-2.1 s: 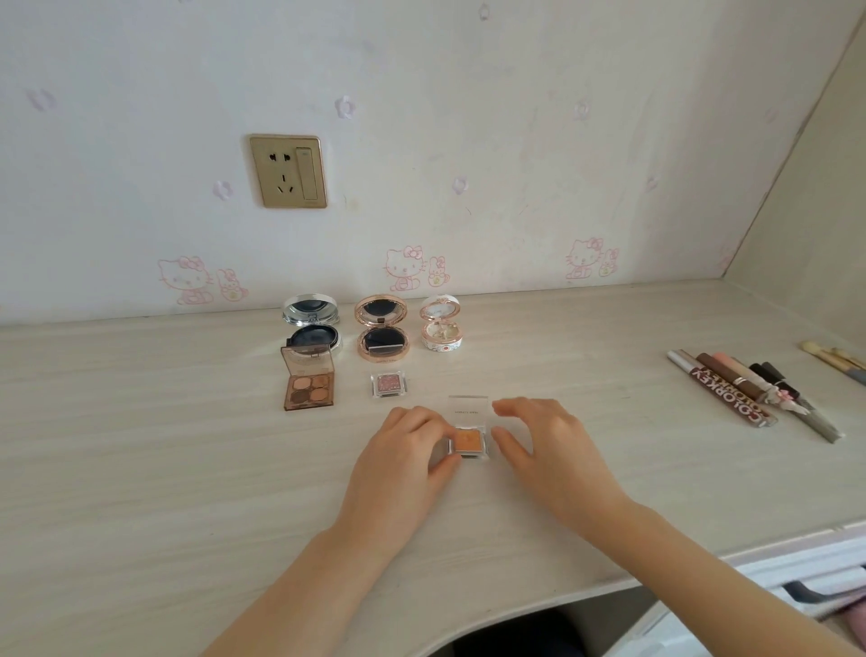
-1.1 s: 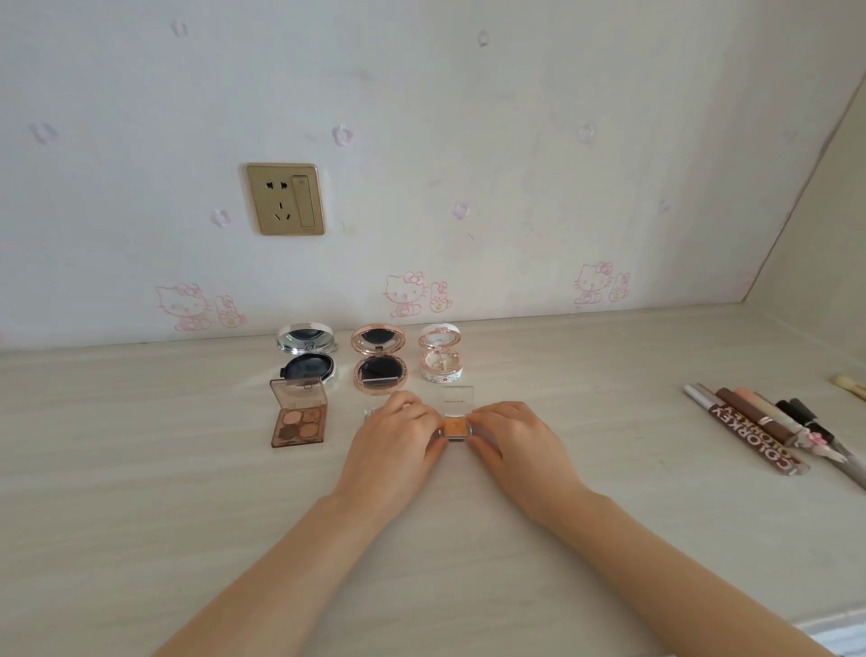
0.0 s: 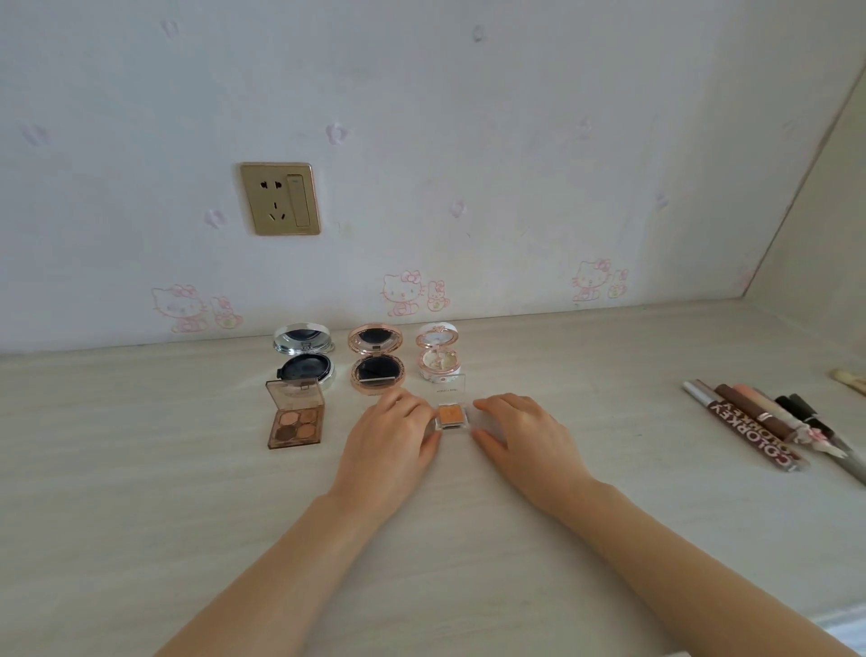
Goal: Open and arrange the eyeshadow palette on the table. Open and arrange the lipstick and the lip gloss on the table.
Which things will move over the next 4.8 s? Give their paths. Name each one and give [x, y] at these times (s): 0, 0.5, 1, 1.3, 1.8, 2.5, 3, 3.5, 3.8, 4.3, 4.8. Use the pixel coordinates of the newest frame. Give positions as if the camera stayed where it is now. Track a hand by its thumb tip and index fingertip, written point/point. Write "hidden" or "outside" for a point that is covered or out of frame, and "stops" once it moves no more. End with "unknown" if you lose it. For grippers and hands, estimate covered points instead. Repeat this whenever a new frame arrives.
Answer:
brown and rose-gold lipstick: [779, 427] [779, 427] [779, 427] [779, 427] [767, 427] [796, 405] [674, 434] [503, 400] [436, 399] [390, 460] [404, 467]
brown lipstick cap: [737, 400] [737, 400] [737, 400] [737, 400] [741, 403] [748, 391] [636, 443] [486, 436] [461, 439] [437, 456] [441, 437]
left hand: [435, 433]/[433, 423] [538, 460]/[541, 437] [705, 436]/[701, 420] [747, 400]/[739, 387] [732, 394]/[713, 403] [752, 394]/[728, 376] [668, 451]/[665, 441] [501, 421]/[511, 397] [449, 420]/[448, 405] [405, 472]/[405, 458] [437, 463]/[426, 461]
right hand: [477, 423]/[474, 397] [615, 454]/[601, 422] [805, 469]/[790, 446] [823, 446]/[812, 433] [785, 436]/[777, 410] [829, 420]/[796, 394] [696, 439]/[676, 415] [530, 467]/[529, 435] [465, 460]/[466, 447] [450, 463]/[451, 443] [437, 441]/[439, 422]

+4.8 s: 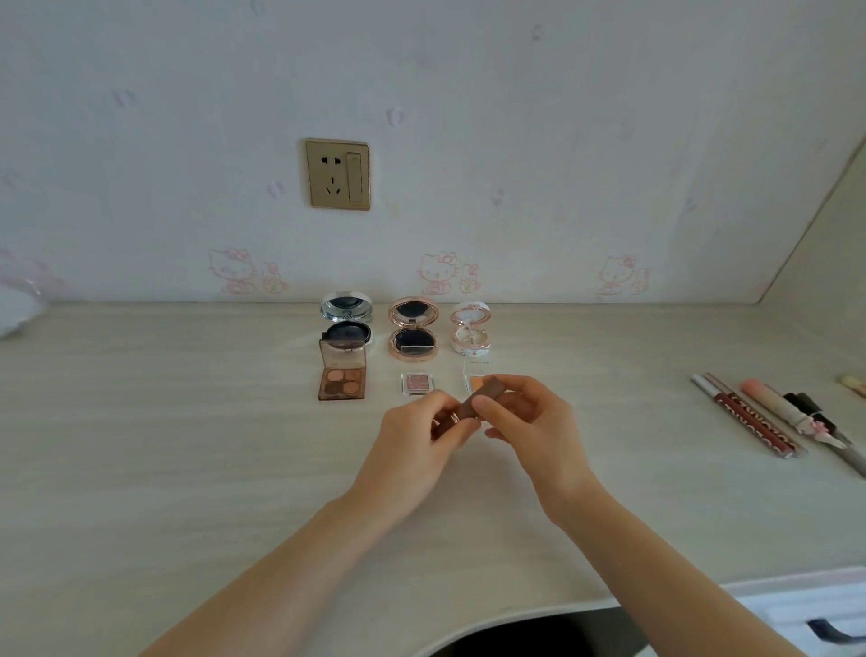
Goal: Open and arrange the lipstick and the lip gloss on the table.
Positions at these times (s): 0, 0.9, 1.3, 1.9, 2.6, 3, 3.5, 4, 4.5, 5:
brown and rose-gold lipstick: [447, 421] [444, 428] [448, 424] [440, 415] [495, 392] [544, 323] [533, 324] [522, 320] stops
brown lipstick cap: [482, 397] [478, 401] [492, 398] [495, 411] [548, 391] [582, 347] [556, 330] [541, 327] stops
left hand: [478, 418]/[467, 417] [482, 418]/[477, 421] [477, 423]/[460, 424] [458, 417]/[438, 412] [495, 396]/[500, 387] [544, 326]/[546, 320] [526, 325]/[531, 330] [512, 322]/[519, 324] [518, 324]/[519, 316] [531, 296]/[527, 292]
right hand: [480, 399]/[482, 383] [485, 404]/[471, 400] [497, 400]/[491, 392] [491, 407]/[487, 385] [544, 396]/[545, 378] [578, 352]/[578, 338] [555, 336]/[553, 325] [539, 338]/[536, 323] [537, 337]/[538, 316] [591, 336]/[586, 321]

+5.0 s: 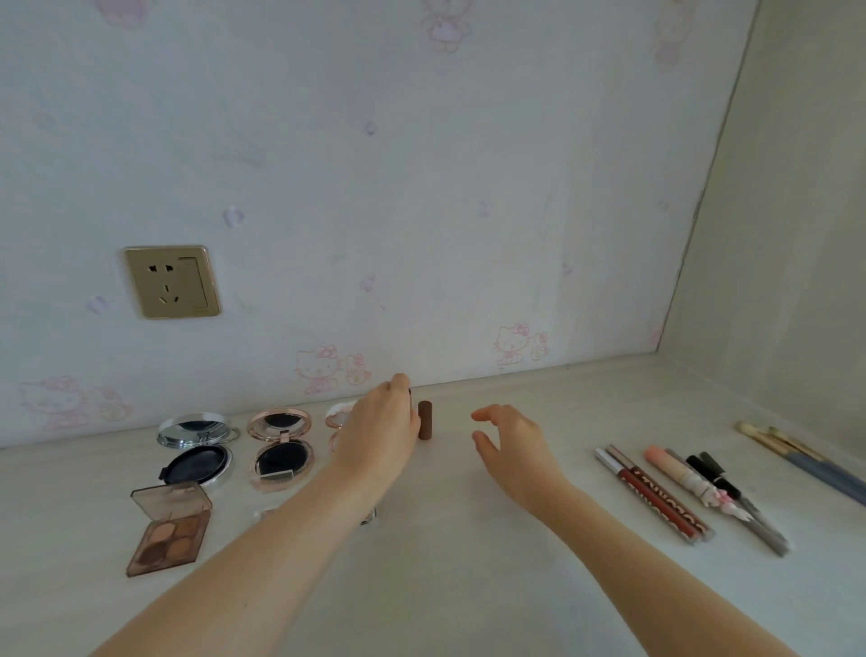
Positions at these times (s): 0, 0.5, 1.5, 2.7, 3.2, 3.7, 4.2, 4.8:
black lipstick: [727, 488] [727, 488] [720, 482] [654, 479] [489, 533] [379, 575] [336, 583] [327, 591]
black lipstick cap: [702, 469] [702, 469] [705, 468] [621, 459] [454, 512] [374, 531] [368, 567] [358, 589]
left hand: [403, 392]/[402, 386] [516, 469]/[525, 437] [691, 450]/[678, 454] [620, 460]/[616, 459] [465, 523]/[464, 518] [379, 549]/[376, 537] [355, 586]/[373, 561] [337, 595]/[329, 605]
right hand: [478, 425]/[474, 407] [609, 485]/[597, 465] [724, 479]/[722, 466] [666, 487]/[665, 479] [499, 537]/[500, 539] [405, 538]/[406, 544] [374, 565]/[371, 552] [356, 597]/[355, 587]

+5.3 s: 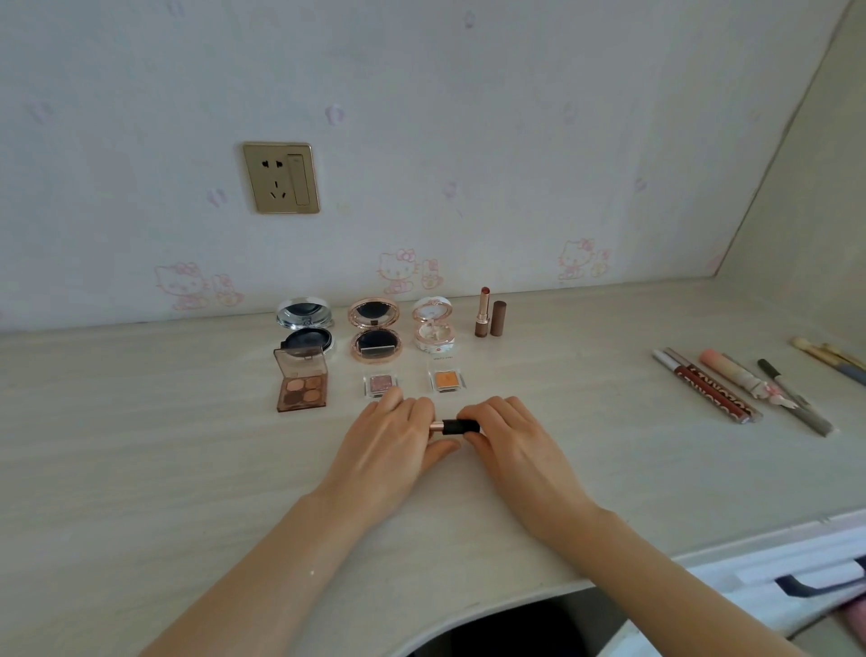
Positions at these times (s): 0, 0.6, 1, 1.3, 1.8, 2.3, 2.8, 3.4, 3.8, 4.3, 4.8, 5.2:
black lipstick: [434, 428] [417, 405] [420, 402] [443, 404] [485, 387] [499, 341] [493, 344] [486, 332] stops
black lipstick cap: [461, 427] [475, 417] [476, 417] [496, 413] [524, 380] [537, 344] [508, 343] [501, 336] stops
left hand: [459, 444]/[423, 438] [429, 407]/[429, 404] [435, 409]/[439, 400] [443, 411]/[451, 405] [493, 387]/[489, 385] [508, 337]/[503, 337] [499, 334]/[488, 332] [489, 330]/[480, 334] [491, 326]/[478, 335] [496, 335]/[496, 328] [612, 375]/[615, 360] [692, 370]/[688, 355]
right hand: [468, 427]/[461, 422] [483, 426]/[476, 413] [478, 425]/[475, 409] [493, 414]/[476, 389] [518, 385]/[524, 374] [535, 347]/[534, 338] [509, 345]/[508, 336] [504, 338]/[503, 329] [511, 336]/[512, 325] [575, 360]/[569, 345] [694, 400]/[683, 376] [770, 391]/[760, 370]

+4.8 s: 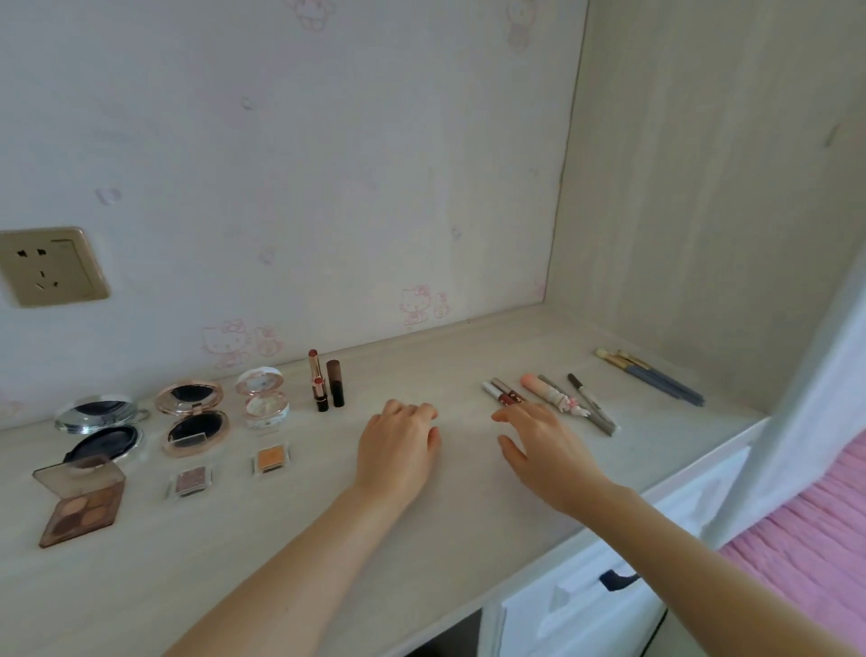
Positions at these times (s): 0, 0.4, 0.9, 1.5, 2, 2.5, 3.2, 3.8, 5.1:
peach-pink lip gloss tube: [536, 386] [536, 386] [543, 388] [518, 357] [439, 379] [358, 442] [249, 508] [245, 516] [243, 514]
white bunny lip gloss applicator cap: [570, 405] [570, 405] [574, 408] [559, 377] [478, 383] [396, 409] [290, 457] [295, 475] [287, 474]
left hand: [432, 420]/[437, 403] [504, 399]/[503, 385] [530, 381]/[526, 367] [503, 375]/[513, 345] [443, 400]/[441, 370] [366, 460]/[362, 443] [264, 526]/[252, 502] [259, 527]/[254, 504] [252, 524]/[246, 500]
right hand: [500, 430]/[492, 408] [564, 406]/[557, 389] [565, 407]/[569, 393] [558, 380]/[557, 372] [483, 378]/[478, 376] [389, 396]/[386, 415] [261, 479]/[280, 477] [254, 492]/[263, 493] [258, 493]/[277, 457]

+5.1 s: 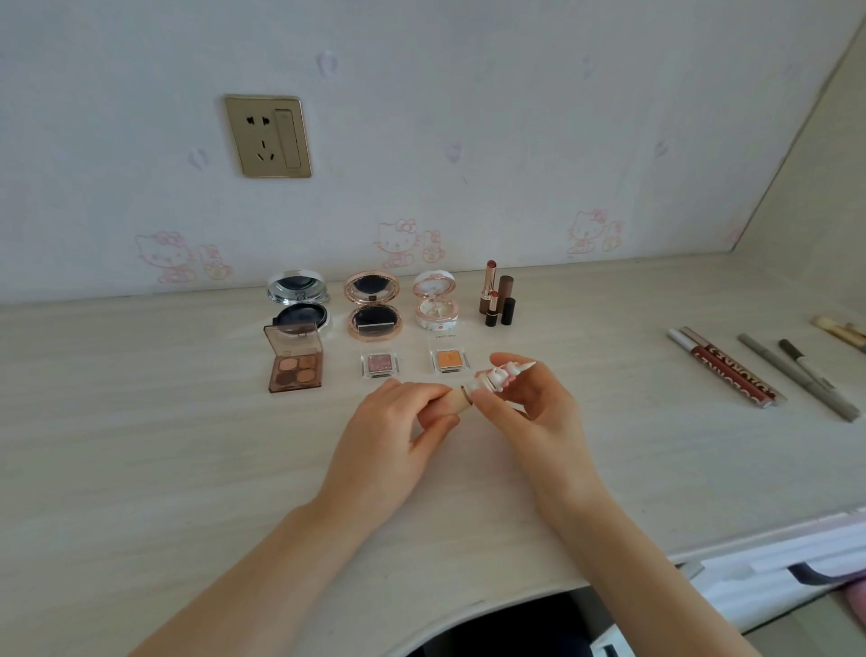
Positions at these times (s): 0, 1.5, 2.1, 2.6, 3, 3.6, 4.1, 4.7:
peach-pink lip gloss tube: [444, 405] [446, 408] [444, 406] [445, 406] [451, 408] [493, 420] [519, 391] [515, 387]
white bunny lip gloss applicator cap: [499, 378] [509, 385] [507, 379] [512, 376] [525, 363] [531, 358] [519, 339] [500, 336]
left hand: [455, 417]/[450, 394] [456, 422]/[450, 396] [456, 421]/[449, 392] [462, 420]/[452, 396] [460, 424]/[453, 402] [508, 441]/[503, 401] [547, 401]/[535, 380] [524, 397]/[524, 381]
right hand: [472, 389]/[487, 359] [473, 394]/[484, 367] [474, 387]/[489, 361] [477, 391]/[491, 366] [493, 378]/[499, 362] [527, 353]/[522, 352] [516, 322]/[515, 333] [492, 328]/[496, 334]

